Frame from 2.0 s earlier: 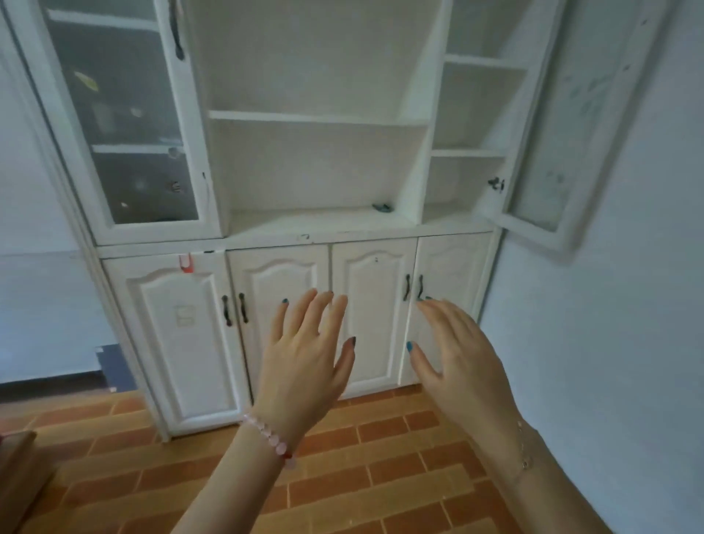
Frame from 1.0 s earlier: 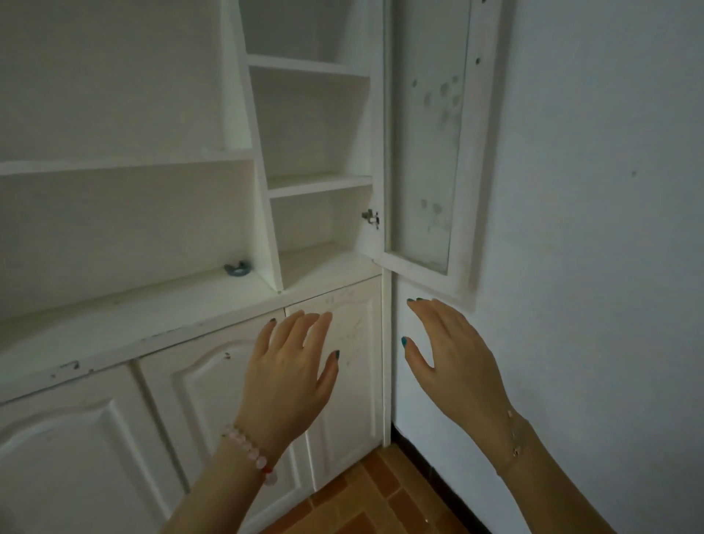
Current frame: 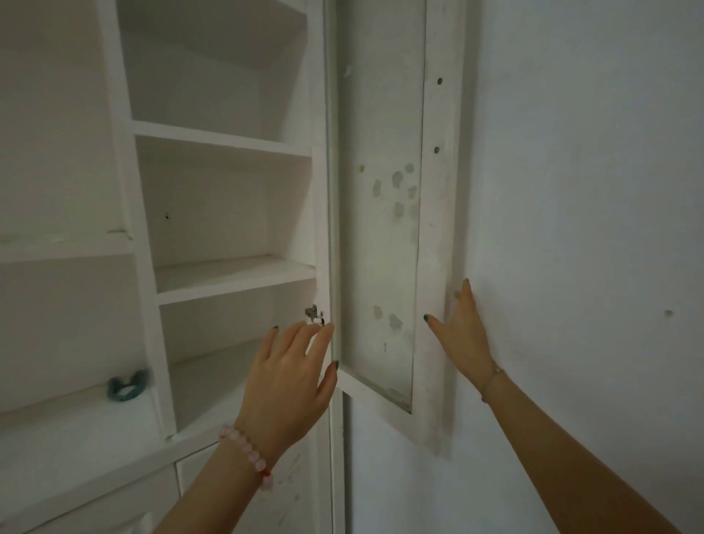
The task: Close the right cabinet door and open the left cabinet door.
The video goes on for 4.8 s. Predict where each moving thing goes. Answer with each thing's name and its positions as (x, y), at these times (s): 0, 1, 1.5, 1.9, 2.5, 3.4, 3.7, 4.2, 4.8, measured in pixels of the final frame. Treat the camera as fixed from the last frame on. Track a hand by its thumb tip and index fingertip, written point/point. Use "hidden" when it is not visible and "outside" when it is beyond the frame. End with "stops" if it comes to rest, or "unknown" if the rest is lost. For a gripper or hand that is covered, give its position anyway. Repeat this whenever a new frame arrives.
white-framed glass cabinet door: (393, 209) (223, 249) (205, 246) (212, 250) (224, 257) (226, 258) (220, 267) stops
left hand: (331, 364)/(324, 338) (81, 464)/(86, 427) outside (80, 430)/(78, 411) (112, 403)/(107, 387) (103, 404)/(96, 388) (83, 417)/(76, 403) outside outside
right hand: (423, 315)/(464, 281) (225, 363)/(238, 314) (185, 371)/(162, 314) (169, 368)/(187, 301) (183, 371)/(173, 299) (175, 369)/(164, 299) (156, 353)/(161, 298) (103, 377)/(115, 344) (53, 454)/(84, 415)

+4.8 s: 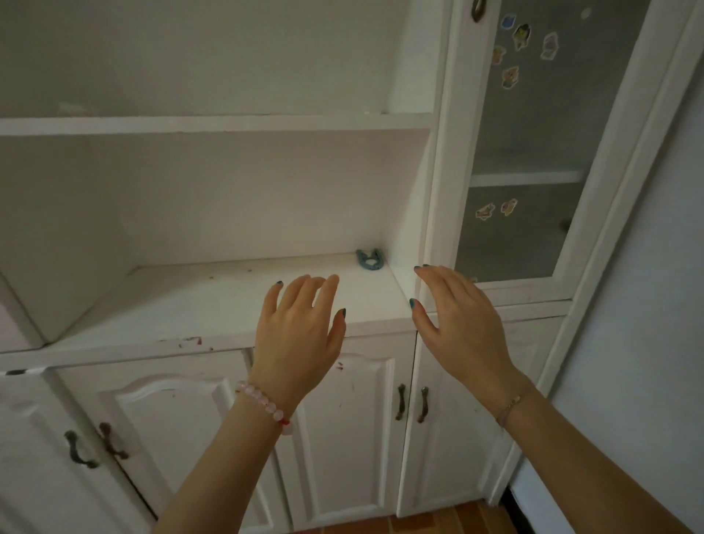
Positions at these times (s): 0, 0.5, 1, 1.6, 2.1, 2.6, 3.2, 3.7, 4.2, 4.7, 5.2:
white-framed glass cabinet door: (13, 323) (13, 323) (13, 323) (13, 323) (13, 323) (13, 323) (13, 323) (13, 323) outside outside outside
left hand: (336, 310)/(328, 285) (275, 428)/(256, 382) outside unknown
right hand: (415, 298)/(420, 273) (388, 383)/(387, 335) outside/(201, 512) outside outside outside outside outside outside outside outside

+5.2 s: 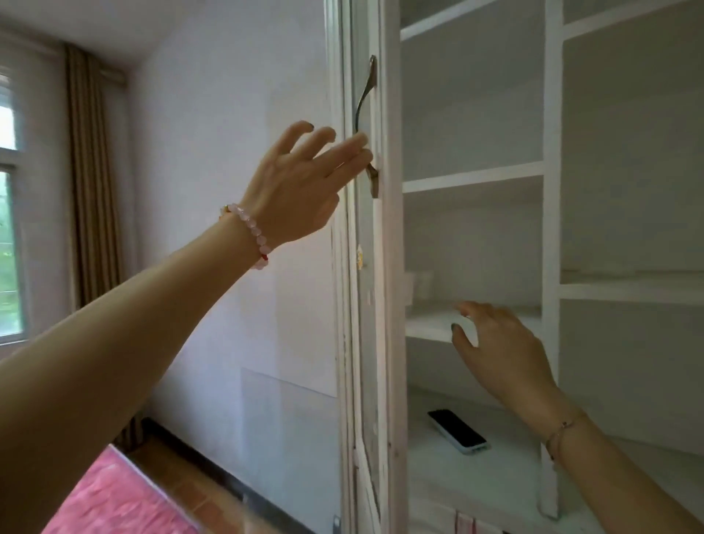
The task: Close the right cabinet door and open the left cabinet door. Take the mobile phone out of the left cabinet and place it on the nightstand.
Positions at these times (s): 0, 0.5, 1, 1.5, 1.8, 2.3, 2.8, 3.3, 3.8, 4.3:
white-framed glass cabinet door: (375, 264) (293, 258) (304, 343) stops
mobile phone in light blue case: (458, 429) (458, 429) (458, 429) (458, 429) (458, 429) (458, 429) (458, 429) (448, 424) (446, 432) (441, 486)
left hand: (328, 175)/(358, 151) (175, 209)/(207, 169) (152, 218)/(163, 183) (367, 400)/(369, 369) (429, 421)/(421, 393) (427, 408)/(422, 390) (407, 423)/(404, 413) (402, 426)/(401, 416) (411, 434)/(411, 431) (396, 474)/(419, 486)
right hand: (454, 319)/(454, 292) (369, 325)/(368, 300) (365, 341)/(362, 317) (428, 393)/(425, 364) (491, 417)/(486, 391) (473, 420)/(472, 396) (440, 441)/(463, 414) (444, 440)/(464, 428) (444, 460)/(470, 426) (444, 520)/(465, 462)

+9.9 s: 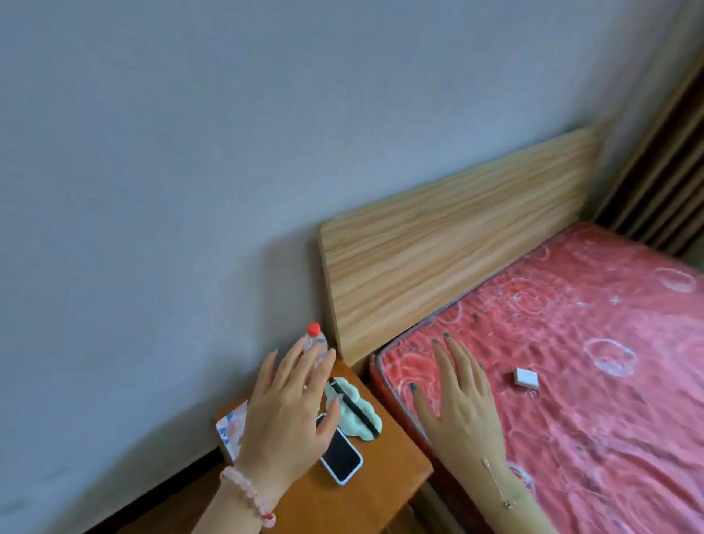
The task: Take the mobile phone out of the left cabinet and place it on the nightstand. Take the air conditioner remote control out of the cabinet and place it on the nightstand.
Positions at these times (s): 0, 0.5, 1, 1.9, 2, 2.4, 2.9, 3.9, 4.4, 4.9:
left hand: (336, 391)/(330, 356) (330, 452)/(348, 385) outside unknown
right hand: (416, 379)/(436, 345) (450, 499)/(502, 437) unknown

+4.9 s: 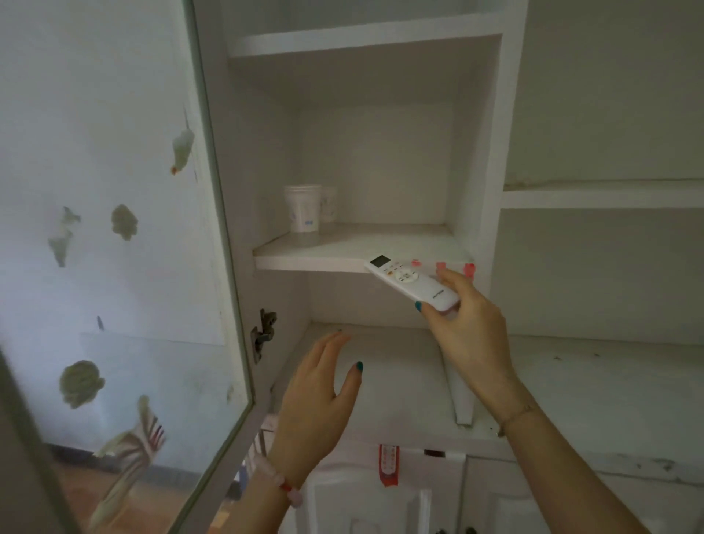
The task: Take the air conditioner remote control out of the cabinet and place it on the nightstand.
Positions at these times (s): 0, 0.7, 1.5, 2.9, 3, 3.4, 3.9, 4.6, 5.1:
white air conditioner remote control: (412, 283) (378, 475) outside hidden hidden hidden hidden hidden hidden
left hand: (359, 356)/(352, 326) (296, 446)/(330, 435) outside unknown
right hand: (423, 302)/(435, 266) (392, 523)/(406, 456) outside unknown

